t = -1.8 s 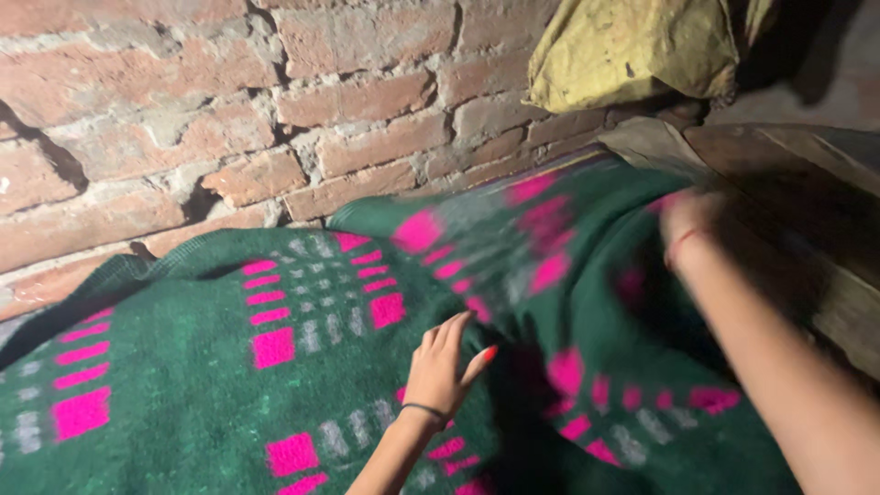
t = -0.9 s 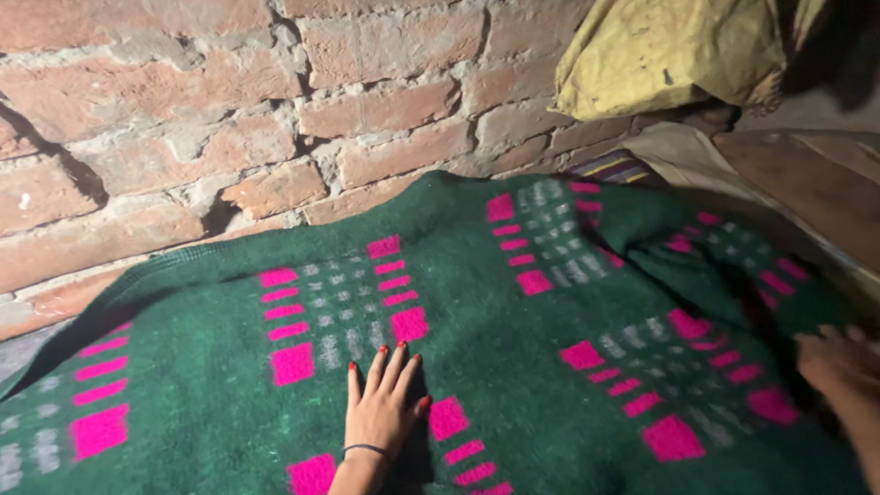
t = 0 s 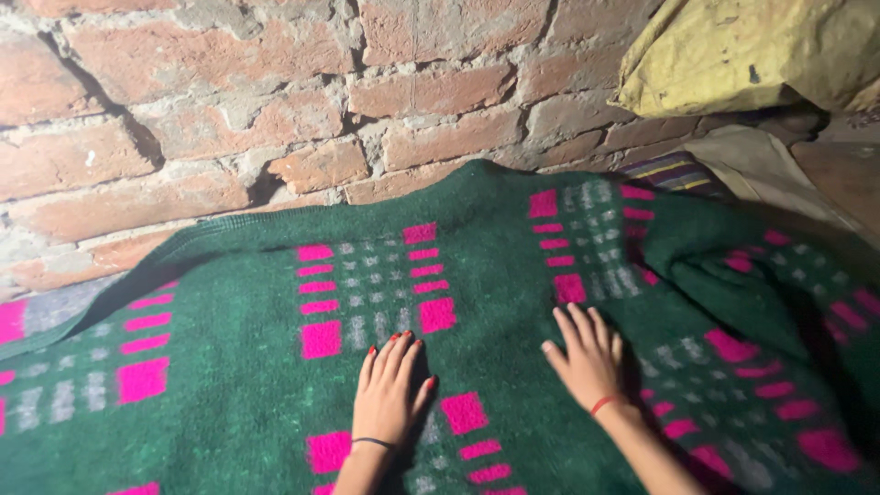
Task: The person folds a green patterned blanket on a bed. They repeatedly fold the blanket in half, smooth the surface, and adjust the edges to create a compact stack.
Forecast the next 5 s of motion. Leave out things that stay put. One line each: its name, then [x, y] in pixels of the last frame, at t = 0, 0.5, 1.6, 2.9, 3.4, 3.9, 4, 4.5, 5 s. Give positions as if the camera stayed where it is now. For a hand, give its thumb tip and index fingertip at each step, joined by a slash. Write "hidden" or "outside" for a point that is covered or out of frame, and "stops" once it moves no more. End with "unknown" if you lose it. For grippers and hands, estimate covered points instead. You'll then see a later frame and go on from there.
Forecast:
green blanket with pink pattern: [467, 346] [477, 357] [480, 350] [516, 345] [511, 340] [548, 362] [550, 366] [560, 361] [563, 362]
left hand: [431, 380]/[413, 340] [345, 419]/[326, 383] [443, 308]/[441, 286] [567, 408]/[564, 361] [561, 402]/[556, 363] [604, 370]/[597, 339] [668, 383]/[661, 348] [687, 440]/[684, 375] [668, 380]/[643, 360]
right hand: [548, 346]/[560, 310] [601, 369]/[613, 336] [585, 313]/[600, 302] [697, 470]/[680, 425] [833, 439]/[868, 430] outside/[626, 440] outside/[596, 456] outside/[738, 494] outside

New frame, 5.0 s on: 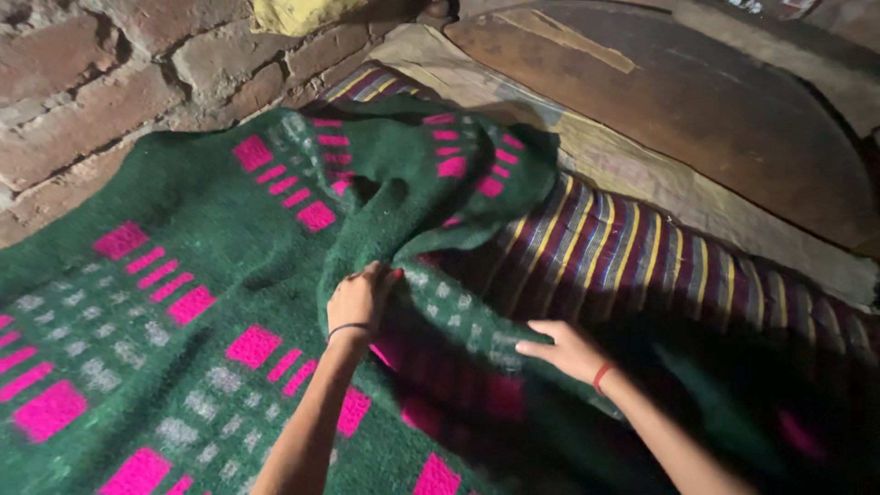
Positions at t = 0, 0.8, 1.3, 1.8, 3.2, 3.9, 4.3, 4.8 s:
green blanket with pink pattern: [316, 313] [344, 320] [349, 321] [339, 322] [278, 323] [251, 333] [253, 335] [246, 331]
left hand: [397, 276]/[381, 272] [366, 332]/[359, 285] [379, 360]/[365, 317] [373, 366]/[363, 323] [225, 409]/[197, 371] [208, 426]/[172, 394] [174, 395]/[142, 365] [183, 402]/[162, 361]
right hand: [517, 348]/[526, 323] [711, 212]/[725, 198] [531, 318]/[546, 263] [539, 191]/[542, 202] [386, 255]/[372, 225] [401, 272]/[393, 223] [391, 256]/[384, 238] [382, 205]/[379, 194]

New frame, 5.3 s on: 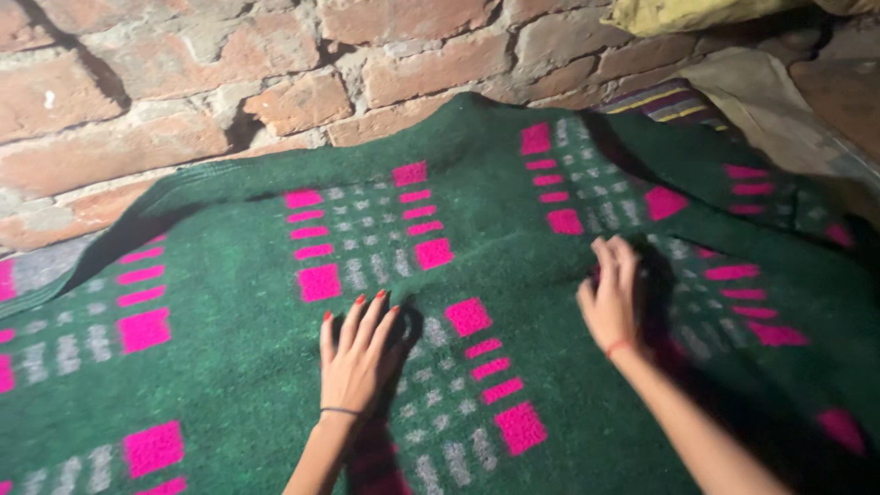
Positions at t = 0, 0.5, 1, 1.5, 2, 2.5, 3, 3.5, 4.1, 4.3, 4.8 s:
green blanket with pink pattern: [454, 296] [411, 322] [402, 329] [412, 352] [434, 345] [468, 333] [481, 325] stops
left hand: [395, 349]/[387, 311] [379, 389]/[343, 355] [374, 380]/[357, 364] [379, 460]/[369, 444] [352, 402]/[339, 383] [407, 422]/[402, 407] [548, 411]/[517, 356] [546, 397]/[542, 391] [606, 475]/[595, 454] [584, 399]/[570, 376] [560, 444]/[555, 391]
right hand: [583, 285]/[593, 246] [510, 341]/[515, 310] [515, 334]/[515, 321] [535, 358]/[537, 352] [572, 343]/[577, 336] [674, 323]/[687, 297] [672, 342]/[685, 306] [677, 325]/[689, 303] [854, 414]/[851, 416] [726, 331]/[723, 311] [703, 341]/[713, 310]

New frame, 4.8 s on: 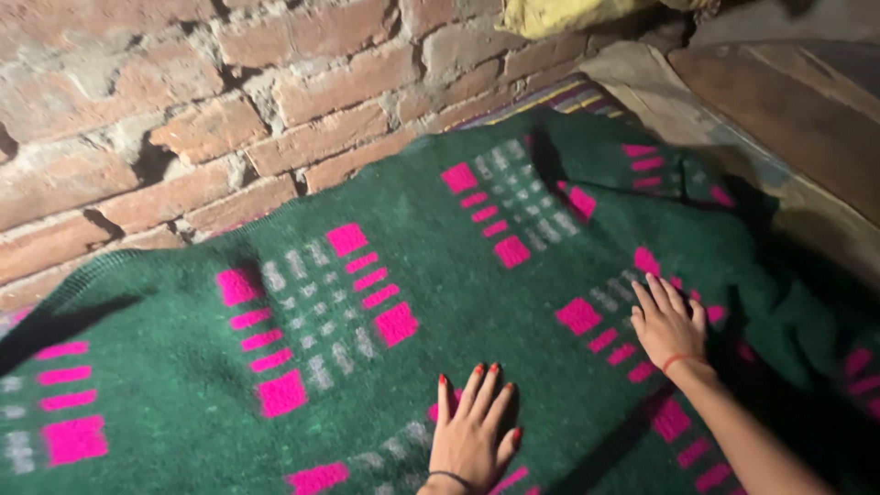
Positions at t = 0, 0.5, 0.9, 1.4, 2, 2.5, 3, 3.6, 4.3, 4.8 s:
green blanket with pink pattern: [433, 330] [417, 337] [367, 363] [275, 410] [237, 436] outside outside outside outside outside
left hand: [518, 433]/[507, 383] [403, 387]/[399, 344] [241, 414]/[210, 378] outside [90, 490]/[43, 468] outside outside outside outside outside
right hand: [635, 312]/[639, 283] [507, 309]/[508, 276] [346, 429]/[324, 380] [311, 456]/[291, 415] [313, 453]/[299, 406] [260, 463]/[217, 446] outside outside outside outside

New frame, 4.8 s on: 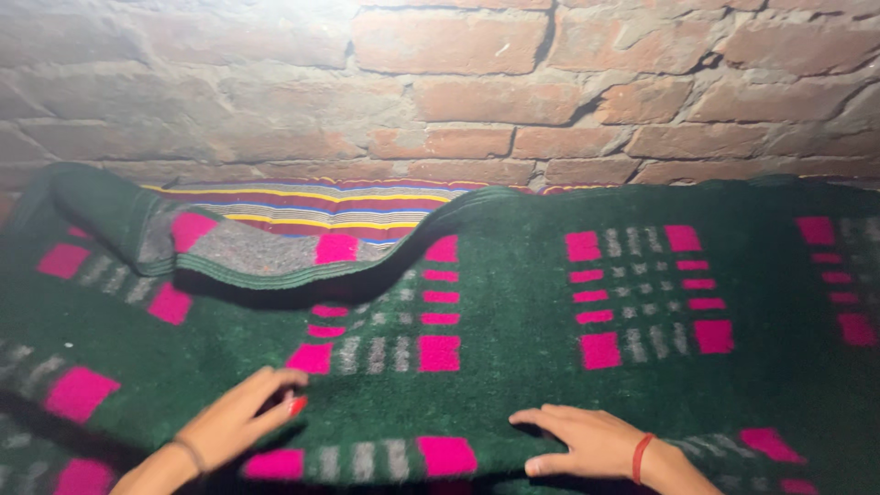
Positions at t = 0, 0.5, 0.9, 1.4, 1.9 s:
green blanket with pink pattern: [461, 357] [449, 335] [453, 324] [454, 325] [458, 309]
left hand: [291, 410]/[301, 383] [363, 310]/[357, 277] [364, 233]/[335, 199] [321, 239]/[295, 204] [311, 204]/[293, 177]
right hand: [530, 467]/[515, 417] [504, 304]/[502, 263] [567, 214]/[575, 186] [568, 214]/[577, 198] [564, 188]/[577, 166]

